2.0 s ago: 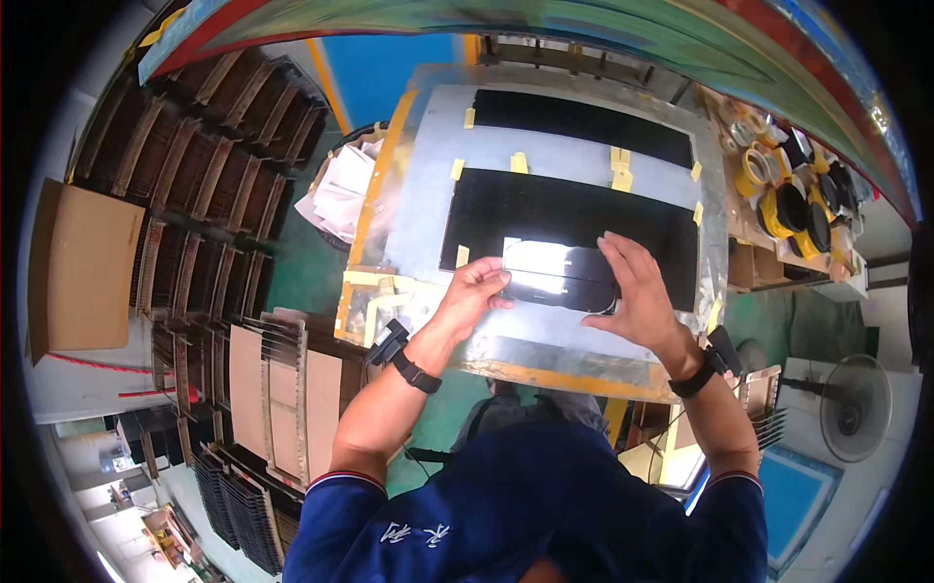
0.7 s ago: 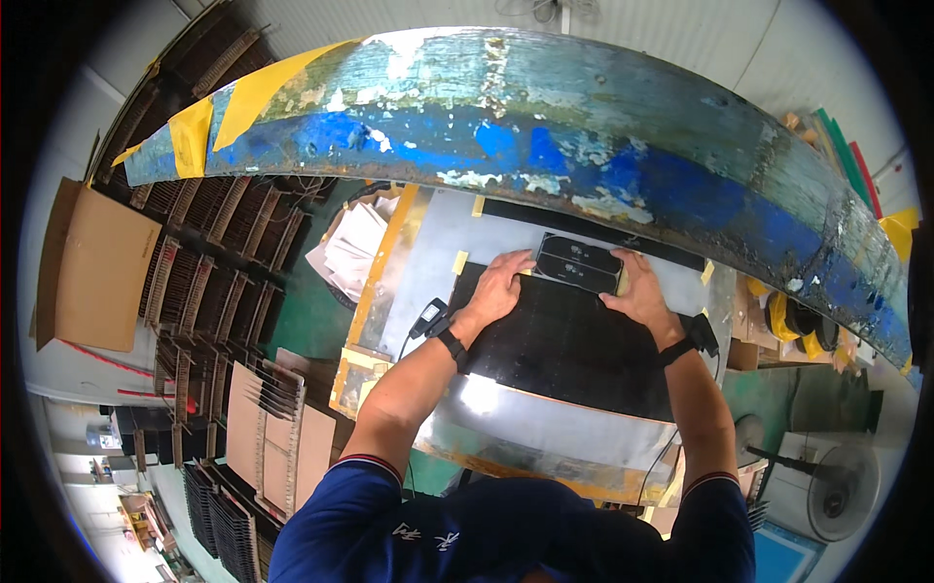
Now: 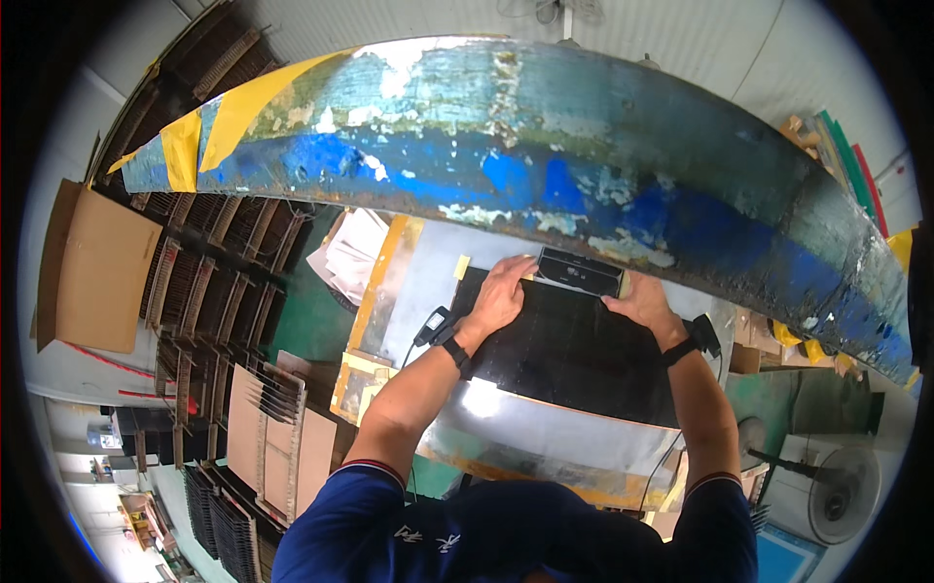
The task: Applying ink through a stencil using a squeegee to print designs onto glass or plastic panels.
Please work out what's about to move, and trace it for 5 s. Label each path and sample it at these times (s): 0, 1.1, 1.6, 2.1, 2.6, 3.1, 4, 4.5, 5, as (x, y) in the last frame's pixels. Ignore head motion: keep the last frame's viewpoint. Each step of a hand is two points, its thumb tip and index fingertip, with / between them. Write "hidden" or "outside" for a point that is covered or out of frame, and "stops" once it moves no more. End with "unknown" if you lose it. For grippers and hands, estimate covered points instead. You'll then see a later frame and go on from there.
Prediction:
blue dust roller with black handle: hidden hidden hidden hidden (661, 576) (661, 576) outside outside outside
left hand: (515, 288)/(532, 259) (515, 287)/(528, 254) (517, 291)/(532, 258) (517, 292)/(519, 275) (551, 469)/(572, 462) (613, 567)/(633, 557) outside/(633, 577) outside/(651, 571) outside/(623, 578)
right hand: (605, 302)/(616, 263) (609, 295)/(621, 250) (607, 300)/(617, 262) (614, 297)/(625, 273) (575, 497)/(590, 481) outside outside outside outside

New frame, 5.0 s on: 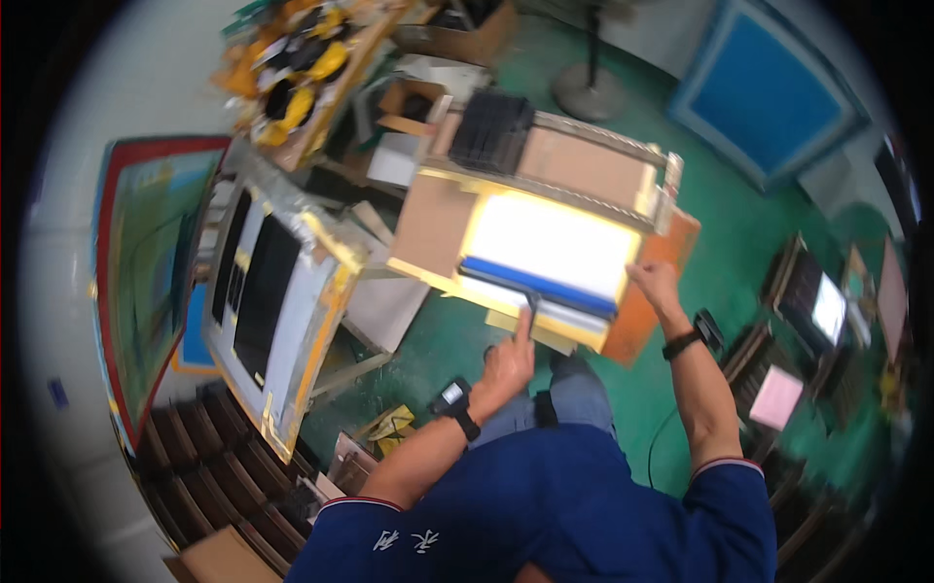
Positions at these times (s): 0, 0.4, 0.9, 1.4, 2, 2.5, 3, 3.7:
blue dust roller with black handle: (536, 289) (329, 355) (212, 310) (207, 287) (211, 300) (210, 301) (483, 261) (331, 342)
left hand: (529, 351)/(519, 314) (374, 399)/(353, 369) (226, 317)/(224, 312) (225, 302)/(222, 292) (238, 311)/(231, 307) (252, 339)/(236, 327) (507, 318)/(516, 280) (304, 375)/(305, 363)
right hand: (629, 266)/(639, 279) (642, 255)/(645, 275) (443, 271)/(461, 285) (426, 268)/(450, 291) (423, 272)/(444, 292) (419, 286)/(442, 304) (643, 374)/(643, 370) (253, 276)/(252, 271)

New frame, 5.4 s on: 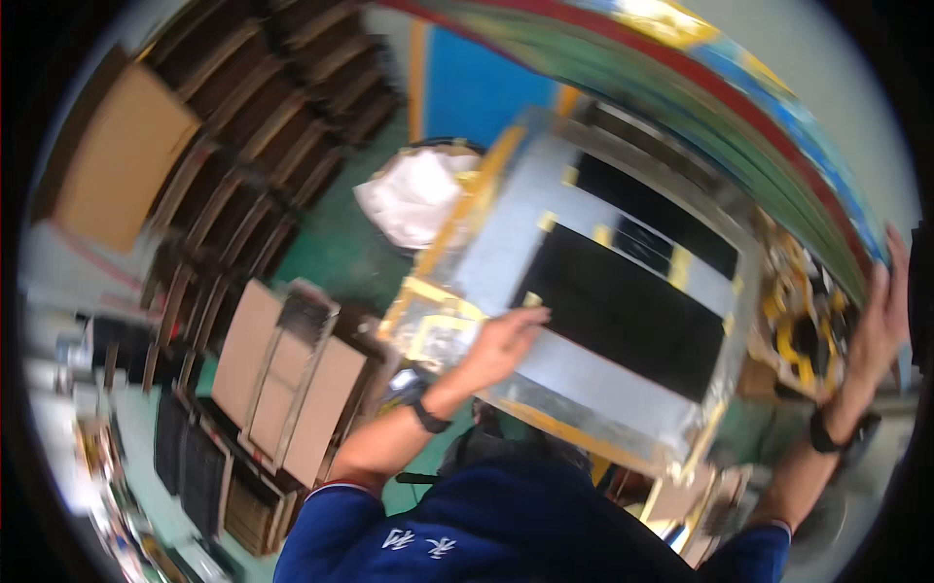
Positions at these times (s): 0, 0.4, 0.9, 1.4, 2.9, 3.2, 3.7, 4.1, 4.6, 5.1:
hinged screen printing frame with yellow tape: (700, 95) (597, 250) (555, 241) (584, 249) (584, 276) (584, 276) (584, 276) (584, 276) (586, 273) (623, 256)
metal squeegee with red blade: hidden (693, 138) hidden hidden (630, 288) (644, 251) (660, 203) (660, 158) (710, 135) (710, 135)
left hand: (537, 332)/(546, 313) (492, 358)/(485, 358) (508, 349)/(502, 367) (511, 348)/(510, 364) (552, 257)/(573, 250) (573, 218)/(593, 216) (596, 177)/(611, 180) (557, 233)/(568, 208) (455, 359)/(457, 364) (488, 345)/(495, 343)
right hand: (881, 285)/(886, 256) (722, 325)/(736, 305) unknown

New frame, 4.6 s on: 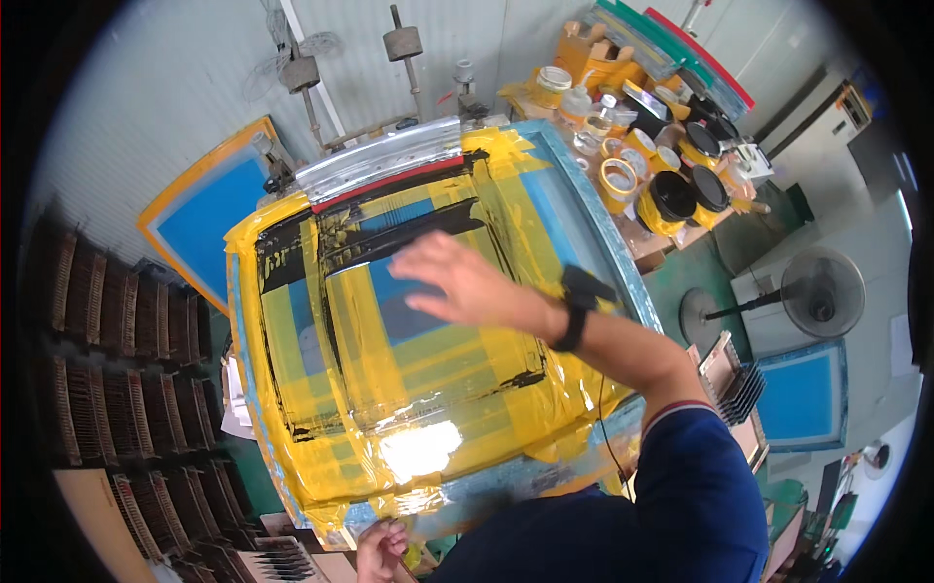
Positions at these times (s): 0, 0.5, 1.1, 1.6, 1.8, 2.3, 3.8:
small black glass panel: hidden hidden (425, 311) (410, 367) (403, 396) (389, 459) (303, 569)
hinged screen printing frame with yellow tape: (430, 321) (422, 323) (309, 212) (313, 137) stops
left hand: (381, 529)/(388, 528) (385, 512)/(392, 499) (372, 366)/(372, 351) (368, 311)/(369, 300) (374, 318)/(370, 304) (342, 496)/(332, 472) (291, 582)/(277, 572)
right hand: (416, 306)/(400, 272) (617, 464)/(633, 413) (817, 327)/(857, 247) (489, 281)/(481, 278) (486, 281)/(482, 280) (441, 435)/(434, 430) (345, 579)/(326, 566)

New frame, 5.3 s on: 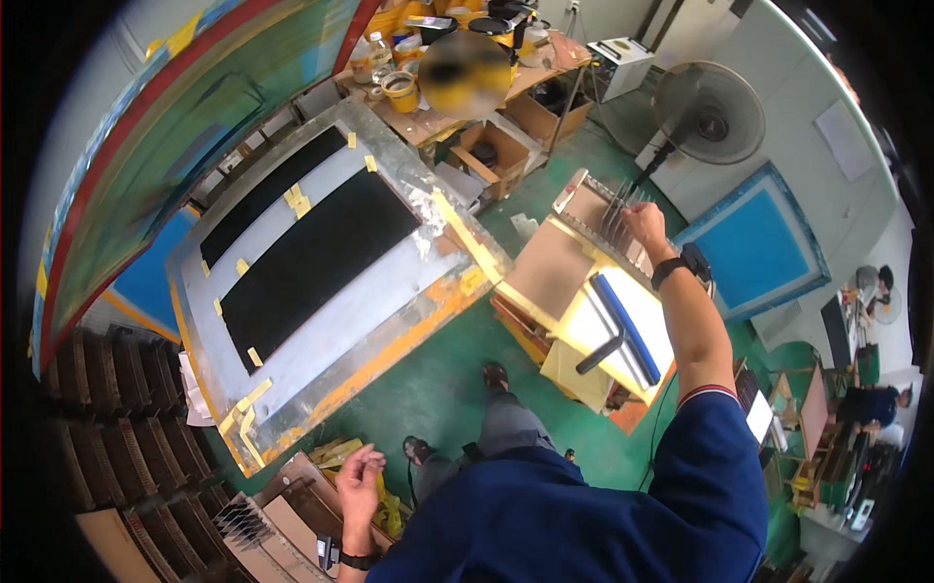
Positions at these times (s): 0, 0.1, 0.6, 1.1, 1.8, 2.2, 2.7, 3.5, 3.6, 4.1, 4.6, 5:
small black glass panel: (622, 227) (619, 217) (613, 208) (384, 334) (275, 334) (271, 310) (276, 299) (265, 232) (264, 231) (266, 234) hidden hidden
left hand: (370, 460)/(368, 447) (391, 450)/(389, 438) (405, 414)/(405, 399) (349, 333)/(360, 333) (260, 354)/(263, 347) (262, 346)/(263, 329) (276, 334)/(281, 330) (254, 288)/(243, 262) (254, 289)/(244, 261) (258, 287)/(246, 263) (261, 286)/(261, 276) (268, 286)/(263, 273)
right hand: (624, 211)/(631, 217) (619, 201)/(626, 206) (614, 193)/(627, 196) (417, 316)/(429, 311) (312, 323)/(307, 311) (320, 320)/(277, 270) (324, 301)/(280, 259) (297, 233)/(280, 204) (293, 233)/(277, 203) (289, 233)/(280, 202) (292, 231)/(294, 212) (300, 231)/(292, 206)

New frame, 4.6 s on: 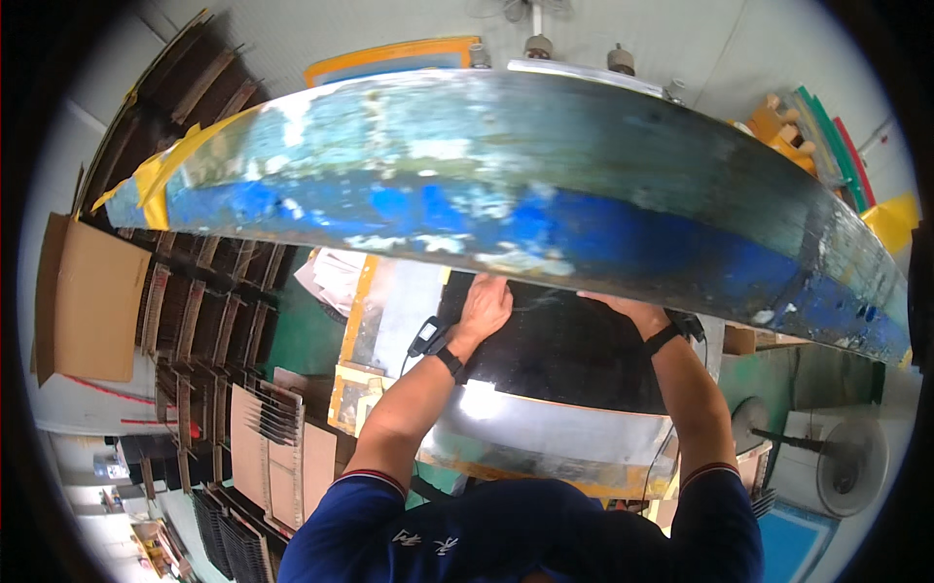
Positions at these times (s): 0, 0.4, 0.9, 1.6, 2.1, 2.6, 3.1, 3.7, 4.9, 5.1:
blue dust roller with black handle: (657, 558) (657, 558) (657, 558) (657, 558) (663, 543) (671, 547) (656, 543) (636, 530) (535, 272) (551, 234)
left hand: (505, 292)/(511, 280) (512, 302)/(519, 284) (491, 307)/(490, 284) (588, 552)/(603, 545) (642, 570)/(663, 557) (649, 578)/(671, 565) (634, 576)/(659, 558) (596, 582)/(615, 558) (524, 314)/(517, 280) (545, 274)/(537, 242)
right hand: (586, 291)/(597, 264) (592, 299)/(605, 265) (606, 304)/(622, 280) (618, 570)/(627, 565) outside outside outside outside (657, 529)/(660, 524) (659, 524)/(661, 520)

